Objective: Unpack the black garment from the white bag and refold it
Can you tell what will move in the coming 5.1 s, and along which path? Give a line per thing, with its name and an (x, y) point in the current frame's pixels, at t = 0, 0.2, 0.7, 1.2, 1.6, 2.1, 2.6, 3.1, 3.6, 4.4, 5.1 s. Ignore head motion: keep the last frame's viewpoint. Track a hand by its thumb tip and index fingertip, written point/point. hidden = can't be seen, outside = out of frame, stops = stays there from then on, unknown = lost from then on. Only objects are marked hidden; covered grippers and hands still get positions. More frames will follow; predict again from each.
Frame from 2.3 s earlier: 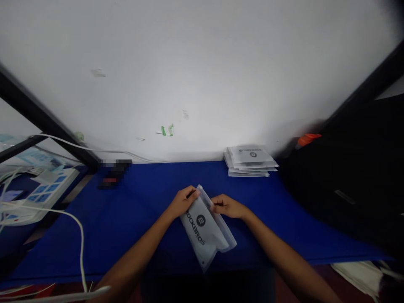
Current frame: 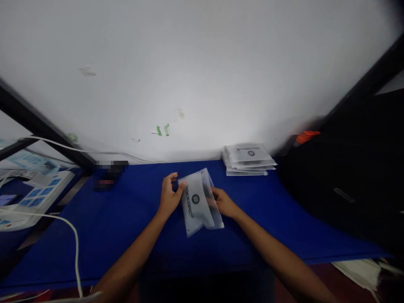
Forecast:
white ROCKBROS zip bag: (200, 202) (207, 185) (196, 182) (203, 177) (201, 177) (200, 173) stops
black garment: hidden hidden (206, 201) (209, 204) (210, 213) (209, 213) (210, 213) (209, 213) (209, 204) (208, 204) (210, 201)
left hand: (184, 181)/(178, 174) (196, 195)/(196, 194) (172, 176)/(169, 177) (192, 195)/(194, 194) (188, 187)/(190, 185) (191, 188)/(189, 179) (198, 193)/(199, 180) (207, 207)/(207, 187) (203, 215)/(203, 200) (204, 221)/(207, 200) (195, 207)/(194, 190)
right hand: (202, 201)/(199, 195) (212, 185)/(210, 180) (208, 192)/(205, 191) (213, 194)/(213, 195) (213, 205)/(216, 207) (213, 205)/(216, 208) (212, 206)/(215, 208) (210, 204)/(215, 206) (214, 197)/(221, 201) (219, 192)/(225, 198) (231, 181)/(241, 186)

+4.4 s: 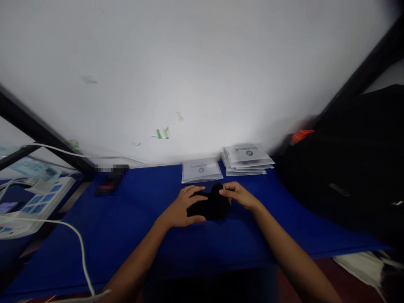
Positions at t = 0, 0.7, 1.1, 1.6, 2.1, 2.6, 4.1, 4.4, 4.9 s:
black garment: (209, 205) (211, 201) (209, 203) (204, 213) (206, 209) (204, 206) (211, 223) stops
white ROCKBROS zip bag: (249, 153) (249, 153) (249, 153) (249, 153) (249, 153) (249, 153) (249, 153) (249, 154) (242, 165)
left hand: (205, 220)/(208, 200) (196, 207)/(195, 191) (194, 206)/(195, 200) (186, 190)/(183, 191) (191, 200)/(188, 197) (178, 188)/(181, 185) (192, 199)/(192, 198) (199, 208)/(200, 198) (203, 221)/(204, 199)
right hand: (219, 191)/(225, 198) (231, 180)/(240, 186) (232, 205)/(223, 194) (230, 182)/(229, 178) (227, 196)/(223, 193) (225, 191)/(225, 189) (243, 167)/(243, 169) (243, 165)/(247, 169) (250, 169)/(247, 167)

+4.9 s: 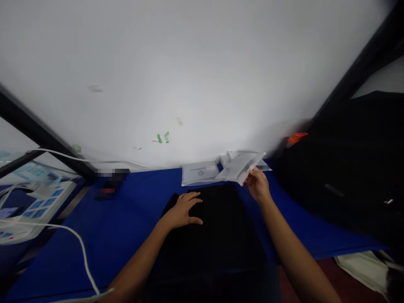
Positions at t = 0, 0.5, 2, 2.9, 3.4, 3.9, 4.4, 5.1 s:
white ROCKBROS zip bag: (240, 167) (214, 232) (198, 246) (187, 216) (196, 224) (202, 197) (198, 179) (190, 174)
black garment: hidden hidden hidden hidden hidden hidden (210, 198) (208, 207)
left hand: (203, 223)/(203, 202) (195, 196)/(198, 201) (201, 201)/(195, 210) (178, 184)/(176, 193) (189, 189)/(187, 198) (177, 186)/(193, 194) (180, 184)/(180, 185) (182, 182)/(180, 186)
right hand: (248, 171)/(245, 169) (228, 221)/(222, 223) (203, 207)/(208, 210) (210, 214)/(211, 213) (203, 216)/(199, 208) (210, 197)/(206, 195) (215, 191)/(215, 189) (212, 204)/(210, 200)

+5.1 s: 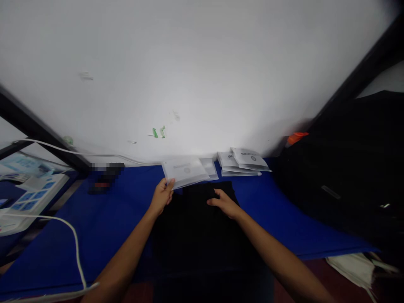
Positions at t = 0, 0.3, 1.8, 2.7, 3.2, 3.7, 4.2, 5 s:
white ROCKBROS zip bag: (186, 171) (187, 170) (203, 168) stops
black garment: (202, 205) (202, 203) (199, 199) (203, 203) (202, 210) (208, 210) (203, 215) (204, 218)
left hand: (176, 179)/(175, 182) (177, 181)/(172, 174) (184, 189)/(183, 180) (191, 209)/(195, 189) (172, 189)/(179, 184) (188, 222)/(194, 208) (183, 194)/(180, 196) (185, 202)/(180, 200)
right hand: (207, 202)/(205, 198) (208, 200)/(205, 195) (205, 192)/(206, 192) (215, 196)/(216, 195) (226, 202)/(222, 196) (230, 196)/(227, 191) (223, 202)/(214, 189) (216, 200)/(216, 194)

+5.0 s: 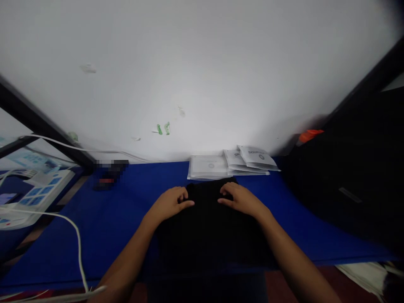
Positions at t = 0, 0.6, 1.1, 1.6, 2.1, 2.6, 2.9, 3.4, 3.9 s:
black garment: (210, 217) (212, 244) stops
white ROCKBROS zip bag: (259, 157) (259, 157) (259, 158) (253, 157) (219, 223) (214, 250) (218, 250) (214, 247) (196, 210)
left hand: (190, 201)/(185, 199) (168, 208)/(176, 214) (197, 227)/(198, 214) (197, 220)/(199, 210) (193, 191)/(196, 199) (202, 210)/(201, 213) (205, 212)/(203, 218) (203, 202)/(196, 213) (181, 182)/(180, 188)
right hand: (222, 199)/(222, 193) (243, 193)/(238, 202) (253, 165)/(250, 167) (259, 166)/(260, 169) (235, 205)/(233, 211) (212, 207)/(217, 215) (205, 200)/(210, 209) (205, 199)/(209, 207) (226, 191)/(228, 196)

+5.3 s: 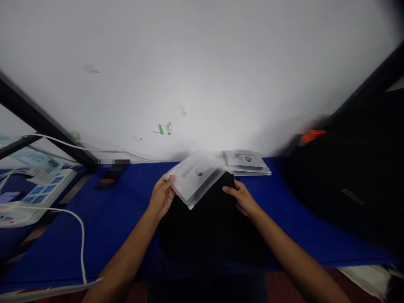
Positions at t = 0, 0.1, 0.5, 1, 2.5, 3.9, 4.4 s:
white ROCKBROS zip bag: (196, 177) (195, 178) (185, 166) (207, 165) (210, 168) stops
black garment: (215, 195) (214, 195) (211, 204) (212, 206) (216, 201) (213, 207) (214, 211)
left hand: (177, 177)/(178, 173) (182, 180)/(182, 174) (174, 168)/(172, 165) (192, 162)/(188, 159) (211, 199)/(212, 176) (190, 195)/(179, 206) (198, 234)/(205, 208)
right hand: (222, 188)/(221, 182) (221, 188)/(220, 183) (221, 202)/(218, 198) (222, 204)/(218, 198) (220, 200)/(215, 196) (239, 204)/(234, 194) (227, 215)/(220, 193)

